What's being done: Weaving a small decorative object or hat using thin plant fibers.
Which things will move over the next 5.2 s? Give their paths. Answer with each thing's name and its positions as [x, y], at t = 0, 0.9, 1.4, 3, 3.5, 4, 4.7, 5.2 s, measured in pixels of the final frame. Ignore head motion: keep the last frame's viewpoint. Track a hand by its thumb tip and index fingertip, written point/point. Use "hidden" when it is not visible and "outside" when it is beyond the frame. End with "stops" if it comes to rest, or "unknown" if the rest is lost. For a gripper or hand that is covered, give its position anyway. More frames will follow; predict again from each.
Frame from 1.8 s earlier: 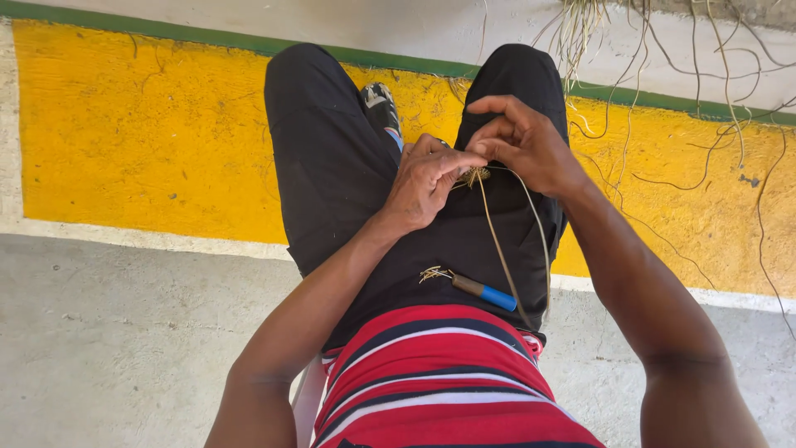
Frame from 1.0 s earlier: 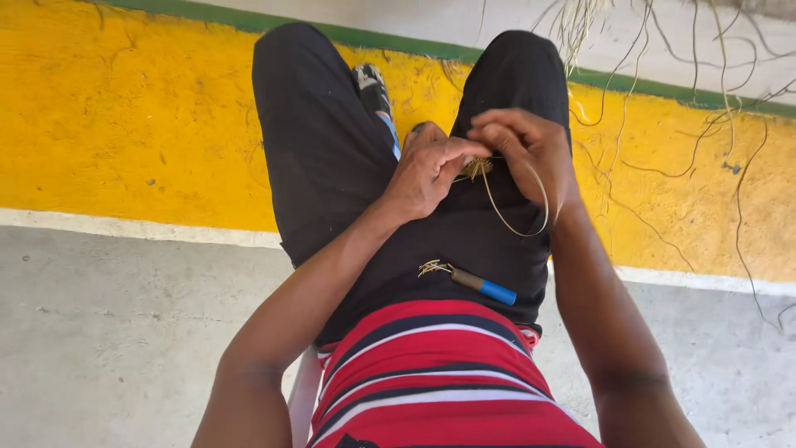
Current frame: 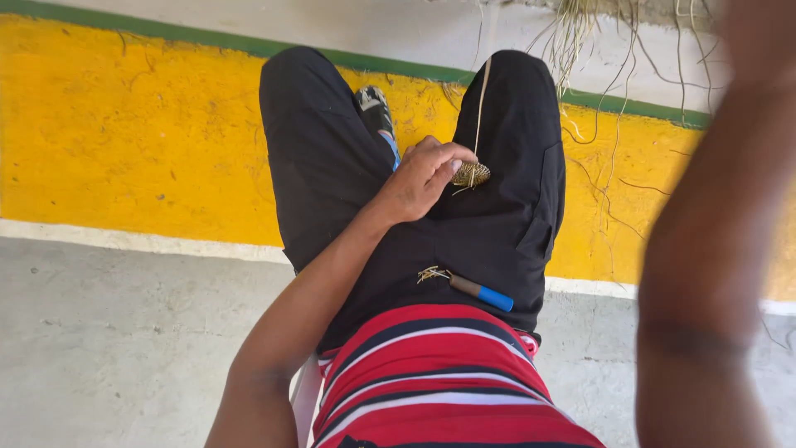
long thin plant fiber strand: [485, 75] [499, 27] [520, 302] hidden [498, 56] [542, 58] [553, 87] [543, 348]
left hand: [459, 161]/[470, 156] [460, 156]/[470, 147] [462, 163]/[476, 152] [456, 166]/[472, 158] [455, 152]/[467, 149] [461, 150]/[471, 146] [462, 158]/[475, 145] [464, 180]/[482, 169]
right hand: outside [495, 163]/[501, 155] [496, 168]/[492, 162] unknown

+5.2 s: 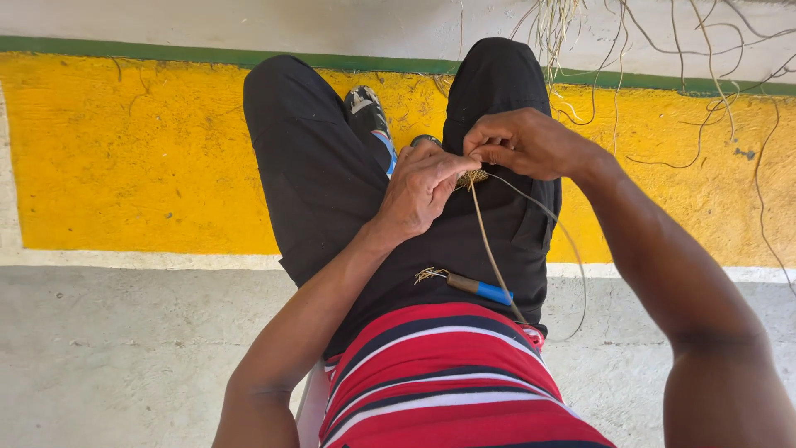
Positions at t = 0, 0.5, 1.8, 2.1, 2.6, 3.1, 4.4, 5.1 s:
small round woven fiber disc: [471, 178] [471, 176] [470, 180] [472, 176] [470, 173] [467, 175] [461, 158] [449, 167]
long thin plant fiber strand: [553, 340] [549, 313] hidden [491, 63] [463, 38] [463, 17] [304, 82] [489, 203]
left hand: [461, 175]/[477, 162] [457, 173]/[474, 162] [466, 174]/[480, 168] [465, 160]/[465, 150] [460, 152]/[467, 150] [461, 152]/[468, 150] [438, 136]/[454, 124] [437, 158]/[454, 143]

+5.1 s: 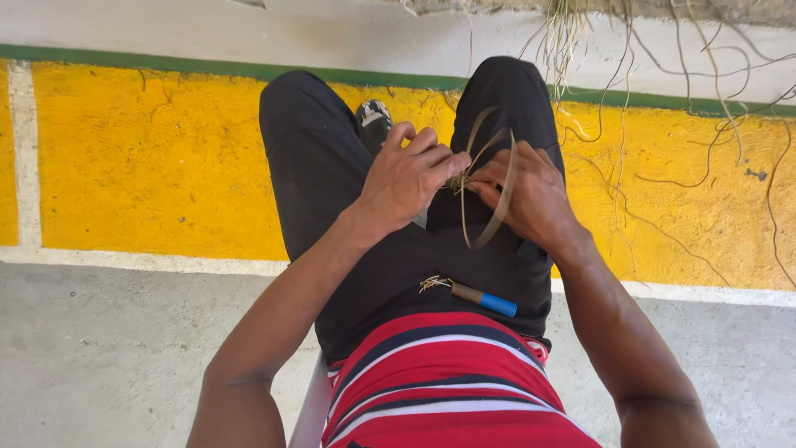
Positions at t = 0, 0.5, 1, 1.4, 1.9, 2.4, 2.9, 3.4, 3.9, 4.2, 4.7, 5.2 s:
long thin plant fiber strand: [498, 218] [535, 228] [561, 191] [553, 198] [549, 274] [535, 274] [512, 214] [504, 159] [493, 87] [506, 65] [492, 61] [502, 56]
left hand: [447, 174]/[463, 159] [452, 172]/[448, 157] [457, 170]/[464, 165] [462, 179]/[468, 171] [467, 181]/[480, 168] [464, 183]/[485, 171] [457, 177]/[479, 162] [458, 180]/[478, 172] [463, 163]/[473, 158] stops
right hand: [475, 189]/[478, 182] [480, 196]/[488, 190] [485, 188]/[490, 180] [487, 175]/[490, 160] [514, 154]/[507, 153] [487, 117]/[476, 122] [484, 139]/[478, 138] unknown

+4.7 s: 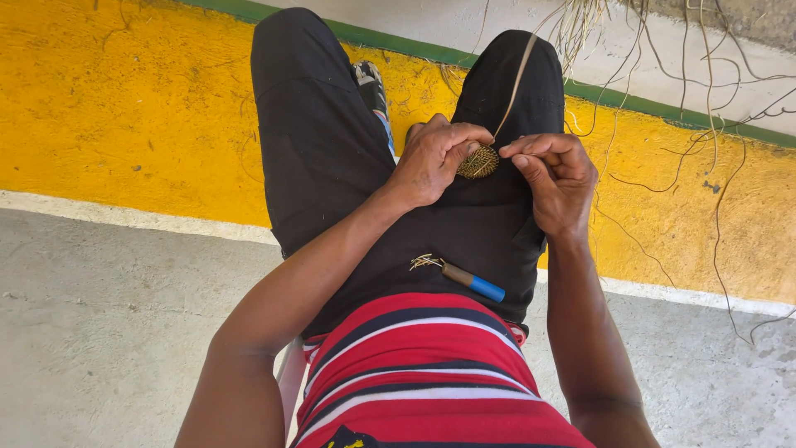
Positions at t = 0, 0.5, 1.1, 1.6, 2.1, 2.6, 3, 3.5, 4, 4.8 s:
small round woven fiber disc: [478, 162] [479, 161] [477, 161] [475, 164] [473, 166] [472, 167] [475, 172] [484, 177] [473, 176] [480, 158]
long thin plant fiber strand: [535, 37] [546, 34] [678, 91] [691, 131] [541, 99] [667, 143] [665, 174] [487, 331] [544, 61] [528, 267]
left hand: [479, 147]/[490, 139] [481, 148]/[492, 140] [476, 151]/[491, 139] [472, 153]/[490, 139] [467, 153]/[487, 139] [473, 154]/[488, 142] [475, 162]/[492, 152] [481, 166]/[479, 159] [470, 162]/[477, 156] [471, 159]/[482, 151]
right hand: [518, 159]/[533, 151] [517, 155]/[532, 149] [493, 161]/[506, 156] [489, 157]/[497, 154] [485, 159]/[493, 156] [485, 161]/[493, 158] [495, 175]/[496, 166] [496, 166]/[495, 159] [528, 129]/[520, 106] [510, 114]/[507, 112]

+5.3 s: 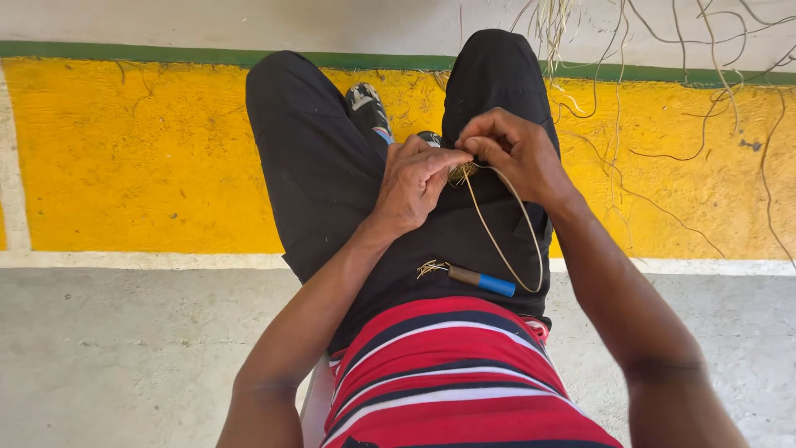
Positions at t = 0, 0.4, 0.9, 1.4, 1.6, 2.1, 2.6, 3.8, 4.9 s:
small round woven fiber disc: [463, 171] [463, 172] [474, 181] [465, 168] [465, 175] [451, 165] [451, 169] [450, 179] [446, 176]
long thin plant fiber strand: [532, 290] [455, 113] [497, 221] [477, 57] [511, 53] [444, 52] [472, 38] [474, 39] [337, 19]
left hand: [452, 169]/[469, 157] [448, 171]/[468, 157] [463, 175]/[481, 163] [455, 161]/[463, 146] [452, 158]/[454, 151] [440, 152]/[449, 146] [442, 158]/[454, 147] [448, 164]/[456, 149] [417, 153]/[433, 140]
right hand: [475, 140]/[471, 131] outside/[465, 2] [487, 54]/[477, 72] outside/[519, 2] [556, 5]/outside [487, 157]/[497, 140] [472, 158]/[476, 154] [463, 169]/[469, 163] [459, 133]/[461, 129]

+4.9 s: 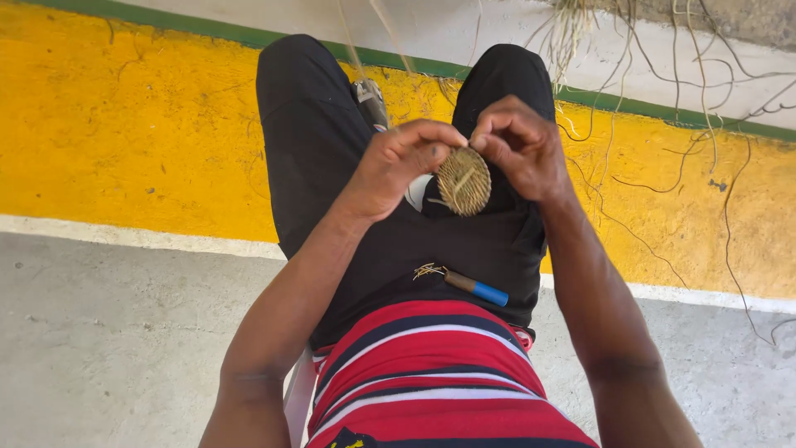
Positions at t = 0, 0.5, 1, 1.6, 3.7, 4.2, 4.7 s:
long thin plant fiber strand: [379, 12] [516, 277] [515, 311] [521, 291] [508, 227] hidden hidden
left hand: [441, 153]/[457, 143] [460, 178]/[462, 159] [447, 186]/[439, 165] [460, 187]/[469, 165] [466, 171]/[488, 160] [465, 177]/[485, 169] [464, 171]/[475, 164]
right hand: [481, 141]/[483, 137] [477, 193]/[481, 182] [475, 201]/[481, 191] [476, 197]/[481, 187] [490, 135]/[484, 127] unknown

